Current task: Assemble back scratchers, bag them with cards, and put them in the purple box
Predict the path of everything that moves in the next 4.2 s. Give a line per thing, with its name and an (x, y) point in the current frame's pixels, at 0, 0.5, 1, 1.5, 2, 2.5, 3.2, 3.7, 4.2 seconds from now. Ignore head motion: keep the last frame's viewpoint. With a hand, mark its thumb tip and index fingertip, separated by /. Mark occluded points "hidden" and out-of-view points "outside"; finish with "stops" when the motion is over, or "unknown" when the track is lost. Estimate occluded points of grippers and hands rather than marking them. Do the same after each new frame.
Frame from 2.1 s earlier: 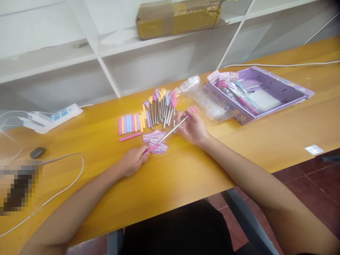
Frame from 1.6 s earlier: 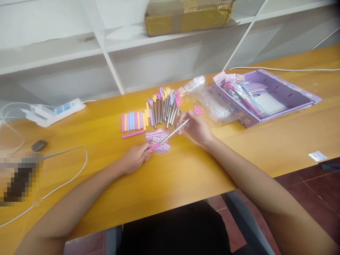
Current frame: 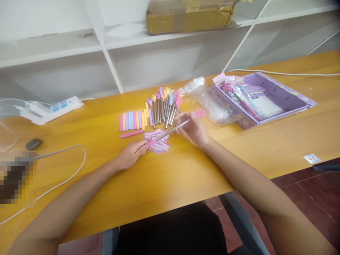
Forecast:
pink telescopic back scratcher: (171, 131) (171, 132) (170, 133) (167, 135) (165, 136) (162, 138) (159, 141) stops
right hand: (193, 110)/(177, 121) (201, 104)/(192, 116) (198, 107)/(189, 118) (192, 111)/(182, 122) (187, 116)/(178, 125) (181, 120)/(175, 130) (176, 124)/(171, 133) (173, 125)/(170, 135) (173, 125)/(171, 134)

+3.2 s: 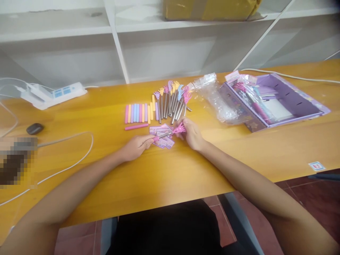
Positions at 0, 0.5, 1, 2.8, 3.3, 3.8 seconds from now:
pink telescopic back scratcher: (165, 135) (164, 136) (163, 137) (261, 135) (253, 145) (230, 125)
left hand: (154, 140)/(150, 147) (154, 140)/(153, 147) (155, 141)/(152, 148) (166, 161)/(153, 166) (161, 171)/(150, 166) (160, 166)/(149, 163)

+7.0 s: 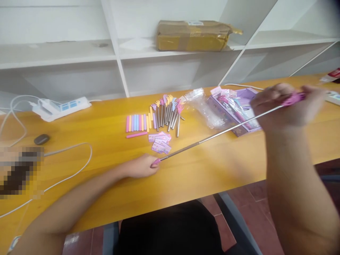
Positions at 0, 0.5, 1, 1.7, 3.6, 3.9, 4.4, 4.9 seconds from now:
pink telescopic back scratcher: (223, 132) (163, 156) (163, 154) (163, 153) (217, 128) (161, 154) (163, 153) (164, 153)

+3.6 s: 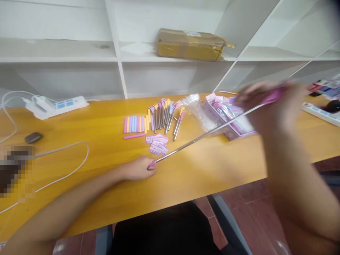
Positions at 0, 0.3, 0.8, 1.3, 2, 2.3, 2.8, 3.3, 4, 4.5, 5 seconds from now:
pink telescopic back scratcher: (212, 131) (158, 155) (161, 154) (161, 155) (161, 157) (162, 157) (158, 148) (155, 138) (181, 124) (161, 138) (163, 139)
clear plastic bag: hidden hidden hidden hidden hidden (202, 112) (211, 86) (134, 130) (111, 125) (99, 130) (113, 130)
left hand: (154, 171)/(146, 168) (155, 167)/(147, 168) (156, 167)/(148, 165) (157, 168)/(148, 165) (156, 169)/(147, 167) (156, 169)/(147, 167) (157, 164)/(152, 162) (154, 154)/(154, 150) (142, 137)/(142, 140) (127, 130)/(128, 132) (132, 131)/(133, 134)
right hand: (278, 78)/(233, 102) (169, 137)/(151, 151) (177, 137)/(161, 153) (178, 124)/(172, 136) (191, 117)/(195, 113) (201, 121)/(205, 116) (215, 104)/(215, 103) (154, 146)/(159, 152) (182, 125)/(176, 129) (165, 140)/(164, 143) (165, 140)/(166, 145)

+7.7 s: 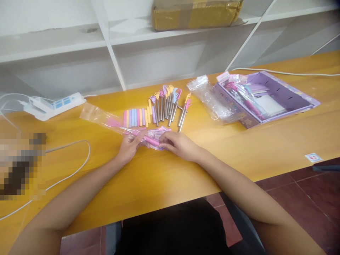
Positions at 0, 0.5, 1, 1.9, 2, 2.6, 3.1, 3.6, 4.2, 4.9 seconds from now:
pink telescopic back scratcher: (133, 132) (131, 129) (134, 129) (140, 132) (139, 132) (138, 133) (134, 132) (138, 137) (144, 135) (159, 173)
clear plastic bag: (120, 127) (126, 125) (131, 126) (136, 126) (136, 127) (133, 127) (128, 128) (131, 132) (140, 128) (158, 180)
left hand: (144, 134)/(148, 136) (154, 144)/(153, 148) (149, 137)/(149, 142) (154, 148)/(155, 151) (153, 146)/(153, 152) (157, 157)/(157, 154) (157, 152)/(156, 152) (159, 154)/(157, 158) (158, 158)/(157, 163) (147, 138)/(147, 132)
right hand: (159, 145)/(161, 145) (156, 150)/(156, 143) (160, 150)/(158, 149) (159, 163)/(156, 152) (159, 162)/(156, 152) (156, 153)/(160, 151) (156, 150)/(164, 149) (157, 150)/(166, 152) (158, 146)/(163, 153) (156, 167)/(158, 166)

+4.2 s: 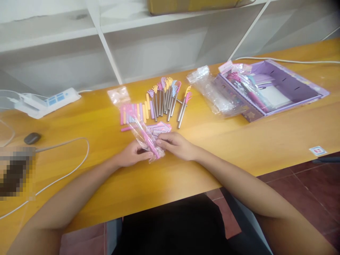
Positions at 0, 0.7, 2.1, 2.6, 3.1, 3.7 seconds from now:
pink telescopic back scratcher: (141, 132) (157, 171) (158, 181) (158, 183) stops
clear plastic bag: (137, 125) (156, 178) (158, 186) stops
small pink and purple card: hidden hidden (160, 127) (154, 131) stops
left hand: (155, 156)/(155, 160) (144, 135)/(144, 128) (144, 133)/(145, 136) stops
right hand: (156, 143)/(162, 149) (154, 165)/(156, 163) (163, 128)/(165, 130) (161, 132)/(161, 135) (160, 134)/(164, 136) (161, 135)/(164, 134)

